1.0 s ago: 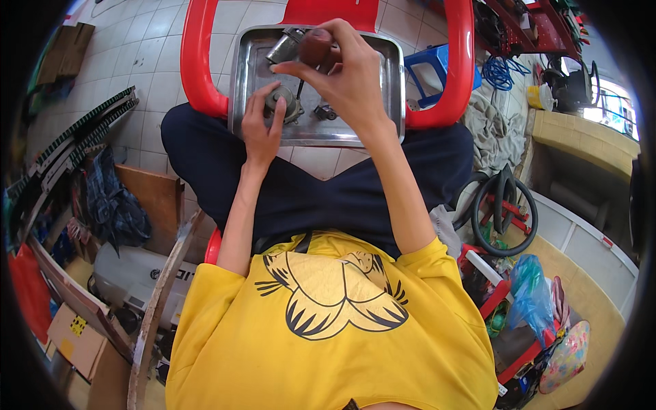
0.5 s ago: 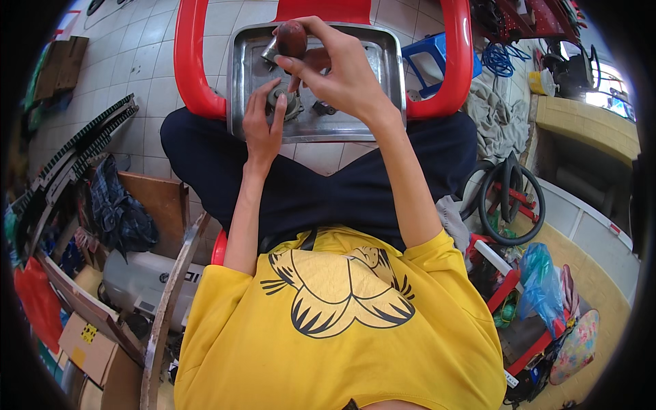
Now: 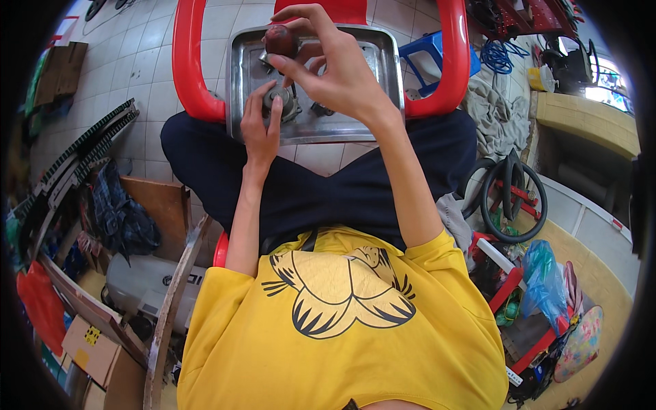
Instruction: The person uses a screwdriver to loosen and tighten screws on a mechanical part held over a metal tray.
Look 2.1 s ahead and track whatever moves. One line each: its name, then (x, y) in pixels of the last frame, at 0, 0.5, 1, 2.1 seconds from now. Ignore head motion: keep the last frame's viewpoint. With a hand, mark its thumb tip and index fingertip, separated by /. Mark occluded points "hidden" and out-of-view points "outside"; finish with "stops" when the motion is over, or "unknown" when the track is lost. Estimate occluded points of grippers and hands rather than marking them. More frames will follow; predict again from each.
red-handled screwdriver: (282, 47) (294, 48) (320, 100) (305, 118)
left hand: (277, 99)/(272, 85) (278, 100)/(274, 85) (278, 104)/(275, 89) (275, 113)/(269, 98)
right hand: (263, 73)/(278, 35) (279, 57)/(284, 24) (300, 114)/(314, 81) (307, 164)/(313, 137)

